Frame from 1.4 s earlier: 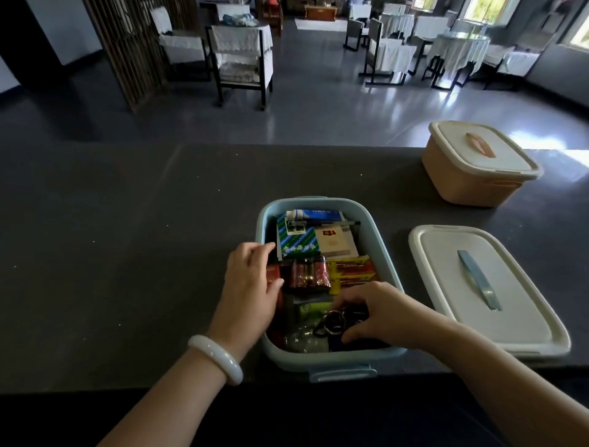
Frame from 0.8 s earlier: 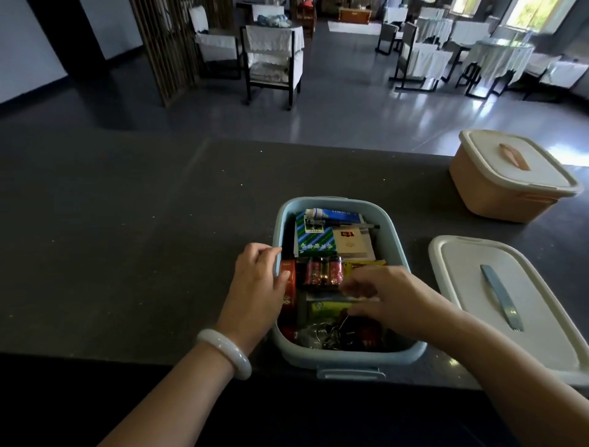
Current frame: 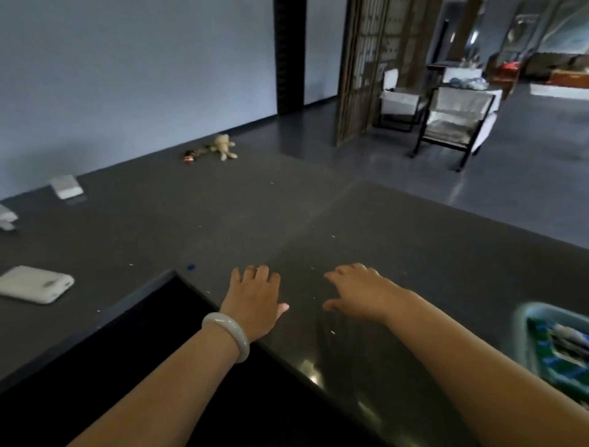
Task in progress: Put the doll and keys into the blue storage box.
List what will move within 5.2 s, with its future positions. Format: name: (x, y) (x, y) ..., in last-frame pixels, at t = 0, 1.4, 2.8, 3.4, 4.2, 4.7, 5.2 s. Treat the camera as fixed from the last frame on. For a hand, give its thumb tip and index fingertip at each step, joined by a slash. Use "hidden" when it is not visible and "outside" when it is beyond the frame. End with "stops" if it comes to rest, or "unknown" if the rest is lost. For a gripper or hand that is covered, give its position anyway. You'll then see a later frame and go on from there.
plush bear doll with attached keys: (222, 147) (222, 147) (222, 155) (213, 167) (217, 184) (225, 202) (285, 194)
keys with red figure charm: (191, 155) (191, 155) (189, 150) (185, 167) (185, 175) (190, 187) (249, 175)
left hand: (289, 303)/(275, 273) (196, 184)/(186, 175) (198, 162)/(195, 155) (190, 184)/(191, 177) (189, 181)/(186, 173) (197, 195)/(196, 185) (262, 185)/(258, 174)
right hand: (322, 304)/(326, 274) (218, 178)/(228, 167) (217, 168)/(222, 167) (209, 181)/(215, 181) (208, 180)/(211, 170) (222, 191)/(228, 181) (276, 173)/(285, 170)

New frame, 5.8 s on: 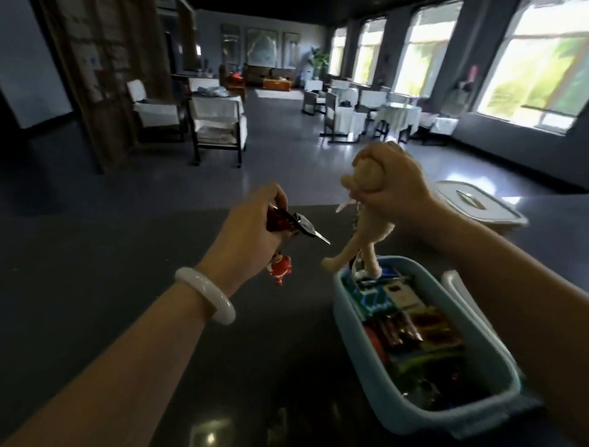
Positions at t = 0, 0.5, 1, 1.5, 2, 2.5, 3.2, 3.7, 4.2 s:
plush bear doll with attached keys: (370, 214) (487, 238) (486, 282) (476, 296) (481, 295) (520, 280) (495, 282) (435, 338) (435, 355)
keys with red figure charm: (288, 232) (443, 278) (500, 347) (473, 359) (469, 384) (469, 384) (469, 384) hidden hidden
left hand: (294, 232)/(289, 211) (425, 285)/(426, 263) (461, 353)/(475, 332) (440, 364)/(452, 343) (418, 360)/(439, 337) (434, 323)/(434, 292) (471, 295)/(464, 280) (403, 356)/(410, 333) (435, 372)/(416, 319)
right hand: (342, 186)/(356, 165) (472, 206)/(484, 188) (474, 264)/(475, 241) (462, 278)/(463, 254) (467, 284)/(463, 257) (512, 275)/(492, 243) (495, 304)/(463, 253) (443, 361)/(406, 318) (484, 381)/(431, 319)

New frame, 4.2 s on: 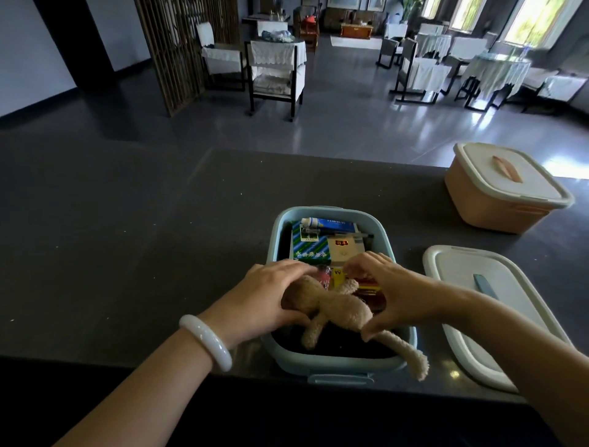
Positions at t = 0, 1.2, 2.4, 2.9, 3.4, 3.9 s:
plush bear doll with attached keys: (341, 310) (337, 312) (330, 320) stops
left hand: (314, 318)/(320, 266) (318, 319)/(341, 279) (302, 282)/(305, 258) (307, 266)/(306, 242) (307, 267)/(308, 245) (322, 263)/(323, 239)
right hand: (357, 340)/(336, 270) (342, 301)/(340, 284) (314, 284)/(316, 260) (354, 260)/(343, 246) (360, 265)/(348, 249) (368, 260)/(359, 245)

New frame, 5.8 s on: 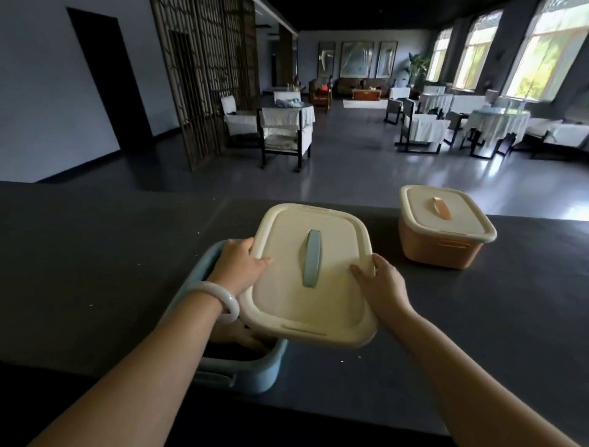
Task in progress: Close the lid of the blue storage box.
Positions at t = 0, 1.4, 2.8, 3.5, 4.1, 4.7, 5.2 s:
blue storage box: (230, 346) (230, 346) (230, 346) (217, 381) (248, 370) stops
cream lid with blue handle: (311, 271) (230, 298) (219, 298) (224, 329) (251, 318) (256, 317) (256, 317)
left hand: (270, 256)/(261, 252) (184, 282)/(189, 260) (191, 320)/(208, 291) (188, 305)/(190, 282) (182, 321)/(186, 298) (177, 303)/(186, 300) (176, 300)/(175, 279)
right hand: (353, 263)/(362, 260) (278, 288)/(298, 271) (207, 323)/(240, 291) (227, 314)/(238, 284) (239, 292)/(228, 289) (205, 305)/(214, 277) (204, 304)/(215, 278)

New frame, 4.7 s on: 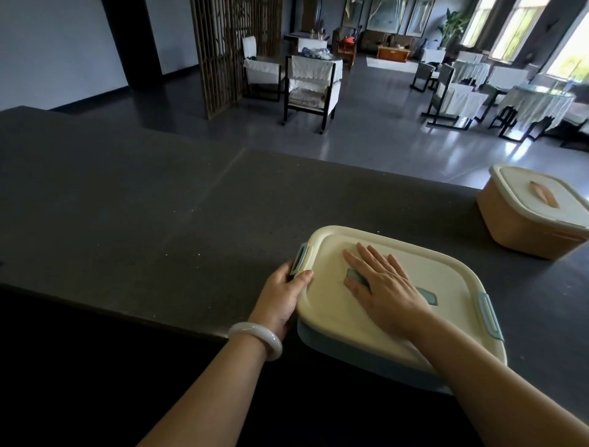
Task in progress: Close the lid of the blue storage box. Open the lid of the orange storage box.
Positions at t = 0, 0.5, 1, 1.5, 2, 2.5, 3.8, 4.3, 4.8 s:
blue storage box: (387, 348) (387, 348) (387, 348) (387, 297) (405, 224) (402, 197) stops
cream lid with blue handle: (394, 295) (394, 295) (394, 295) (395, 259) (407, 198) (405, 174) stops
orange storage box: (534, 226) (534, 226) (534, 226) (534, 226) (534, 226) (534, 226) (534, 226) (527, 237) (541, 262)
cream lid with orange handle: (545, 197) (545, 197) (545, 197) (545, 197) (545, 197) (545, 197) (545, 197) (539, 203) (548, 227)
left hand: (311, 271)/(310, 268) (314, 269)/(301, 244) (313, 265)/(302, 243) (323, 235)/(316, 220) (354, 180)/(347, 175) (359, 159)/(352, 155) (530, 196)/(510, 189) (519, 188)/(497, 175) (522, 209)/(496, 207)
right hand: (349, 277)/(346, 247) (348, 277)/(346, 248) (431, 282)/(449, 253) (466, 263)/(471, 248) (459, 196)/(461, 191) (450, 171)/(451, 169) (579, 203)/(582, 191) (558, 194)/(579, 184) outside

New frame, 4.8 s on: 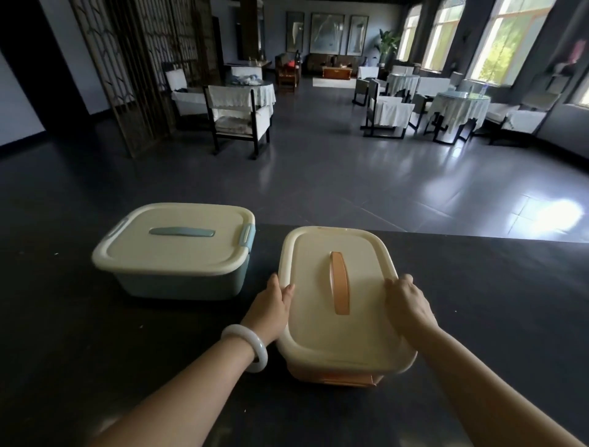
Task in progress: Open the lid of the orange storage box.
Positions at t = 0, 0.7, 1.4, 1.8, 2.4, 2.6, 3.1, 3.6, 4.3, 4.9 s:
orange storage box: (337, 346) outside outside outside outside outside stops
cream lid with orange handle: (341, 295) (148, 429) outside outside outside outside outside outside outside outside
left hand: (291, 281)/(279, 275) (66, 409)/(74, 372) outside outside outside outside outside outside outside outside
right hand: (397, 282)/(395, 293) (238, 387)/(238, 410) outside outside outside outside outside outside outside/(41, 425) outside

